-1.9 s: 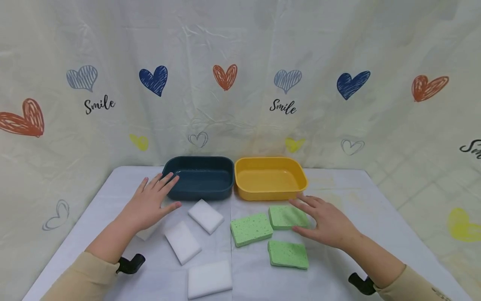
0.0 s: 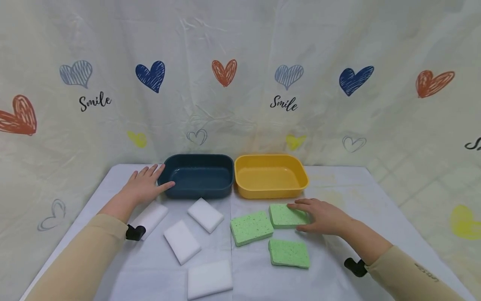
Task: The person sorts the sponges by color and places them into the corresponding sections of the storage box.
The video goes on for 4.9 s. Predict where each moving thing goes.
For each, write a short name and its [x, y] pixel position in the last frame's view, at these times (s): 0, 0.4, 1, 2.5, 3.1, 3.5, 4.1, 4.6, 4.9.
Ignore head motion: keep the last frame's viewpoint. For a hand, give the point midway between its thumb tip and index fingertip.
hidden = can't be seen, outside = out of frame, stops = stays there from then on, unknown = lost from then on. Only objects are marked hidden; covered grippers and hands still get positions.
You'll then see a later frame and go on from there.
green sponge: [289, 216] [289, 216] [290, 217] [292, 204] [276, 191] [259, 184] [234, 175] [209, 170] [201, 174]
right hand: [299, 219] [300, 219] [302, 221] [306, 210] [290, 197] [272, 189] [246, 179] [220, 172] [211, 175]

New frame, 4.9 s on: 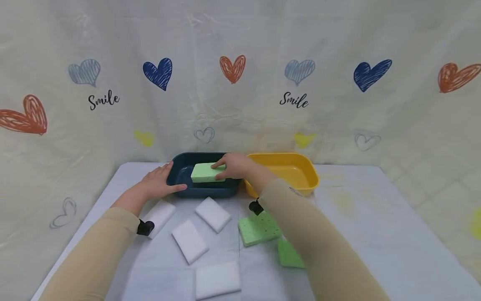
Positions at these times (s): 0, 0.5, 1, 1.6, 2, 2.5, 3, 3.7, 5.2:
green sponge: [208, 173] [206, 176] [195, 176] stops
green sponge: [290, 255] [290, 255] [290, 255] [290, 255] [290, 255] [290, 255] [290, 255] [290, 255] [302, 242]
right hand: [219, 175] [216, 177] [207, 178] [204, 174] [211, 169] [231, 169] [263, 191] [306, 240] [318, 248]

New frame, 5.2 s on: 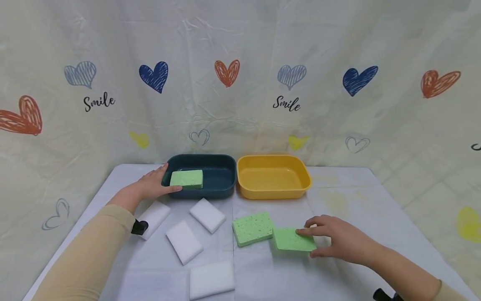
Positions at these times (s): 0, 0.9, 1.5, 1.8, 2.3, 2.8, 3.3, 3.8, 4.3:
green sponge: [294, 240] [263, 196] [232, 177] [223, 175] [215, 177] stops
right hand: [310, 246] [279, 203] [245, 181] [235, 178] [227, 179] [226, 180] [227, 179] [227, 177] [235, 179]

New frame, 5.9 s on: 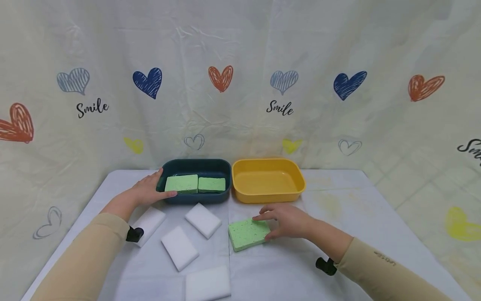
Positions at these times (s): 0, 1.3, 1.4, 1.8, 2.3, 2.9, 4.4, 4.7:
green sponge with holes: [250, 233] [252, 223] [253, 220] [251, 208] [236, 187] [210, 176] [197, 180] [197, 180]
right hand: [265, 232] [269, 225] [269, 223] [268, 211] [252, 191] [223, 178] [209, 178] [213, 175]

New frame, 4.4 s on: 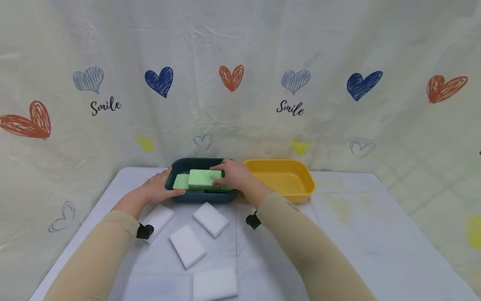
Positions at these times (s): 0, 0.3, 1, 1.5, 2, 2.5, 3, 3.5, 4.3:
right hand: [217, 178] [221, 174] [254, 172] [294, 179] [315, 182] stops

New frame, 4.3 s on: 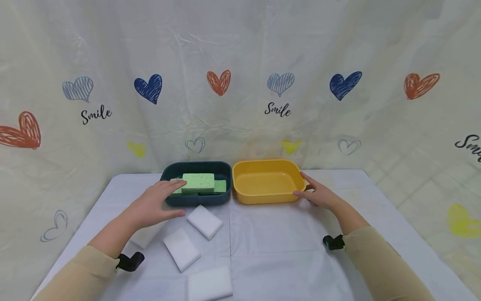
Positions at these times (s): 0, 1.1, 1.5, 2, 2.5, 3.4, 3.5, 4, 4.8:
white sponge: [204, 222] [208, 223] [212, 226] [210, 227] [211, 225] [224, 204] [227, 200] [239, 181] [255, 179]
left hand: [191, 199] [214, 223] [217, 225] [210, 226] [210, 225] [222, 208] [224, 205] [237, 186] [254, 181]

